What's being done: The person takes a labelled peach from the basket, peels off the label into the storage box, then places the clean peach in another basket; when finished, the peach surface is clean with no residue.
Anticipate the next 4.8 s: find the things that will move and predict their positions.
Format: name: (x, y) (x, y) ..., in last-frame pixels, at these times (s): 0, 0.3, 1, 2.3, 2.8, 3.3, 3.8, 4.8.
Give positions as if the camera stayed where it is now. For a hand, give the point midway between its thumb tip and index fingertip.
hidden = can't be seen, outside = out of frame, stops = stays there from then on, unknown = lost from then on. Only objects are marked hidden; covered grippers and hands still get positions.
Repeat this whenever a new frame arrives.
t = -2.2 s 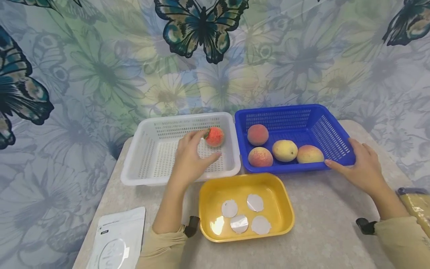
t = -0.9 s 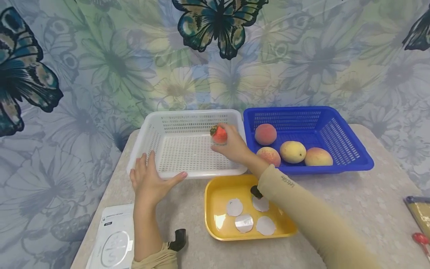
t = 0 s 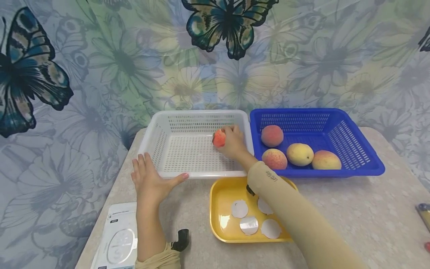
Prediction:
red-orange peach: (220, 139) (221, 141) (217, 138) (239, 152) (233, 156) (236, 160) (237, 161) (243, 165)
round fruit label with white back: (214, 138) (214, 142) (208, 137) (242, 146) (237, 149) (246, 157) (250, 154) (266, 150)
right hand: (214, 139) (214, 141) (210, 137) (238, 149) (238, 151) (241, 160) (246, 156) (264, 145)

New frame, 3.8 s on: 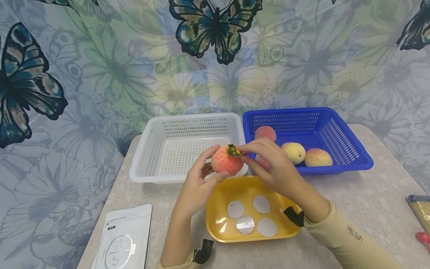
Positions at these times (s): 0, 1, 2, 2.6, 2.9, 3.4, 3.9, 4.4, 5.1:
red-orange peach: (227, 161) (232, 164) (227, 160) (225, 160) (225, 159) (226, 160) (228, 161) (232, 162) (265, 153)
round fruit label with white back: (234, 151) (249, 147) (255, 196) (248, 203) stops
left hand: (219, 159) (224, 163) (218, 160) (217, 159) (217, 159) (217, 159) (221, 160) (226, 161) (262, 152)
right hand: (235, 155) (252, 144) (251, 189) (242, 197) (240, 198) (240, 196) (288, 174) (337, 150) (343, 151)

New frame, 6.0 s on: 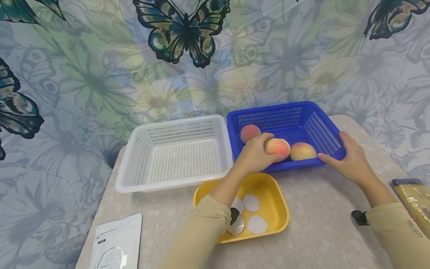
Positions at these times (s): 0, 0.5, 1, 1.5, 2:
red-orange peach: (277, 149) (279, 150) (266, 137) (267, 131) (270, 130)
left hand: (272, 145) (275, 147) (262, 133) (265, 126) (263, 123)

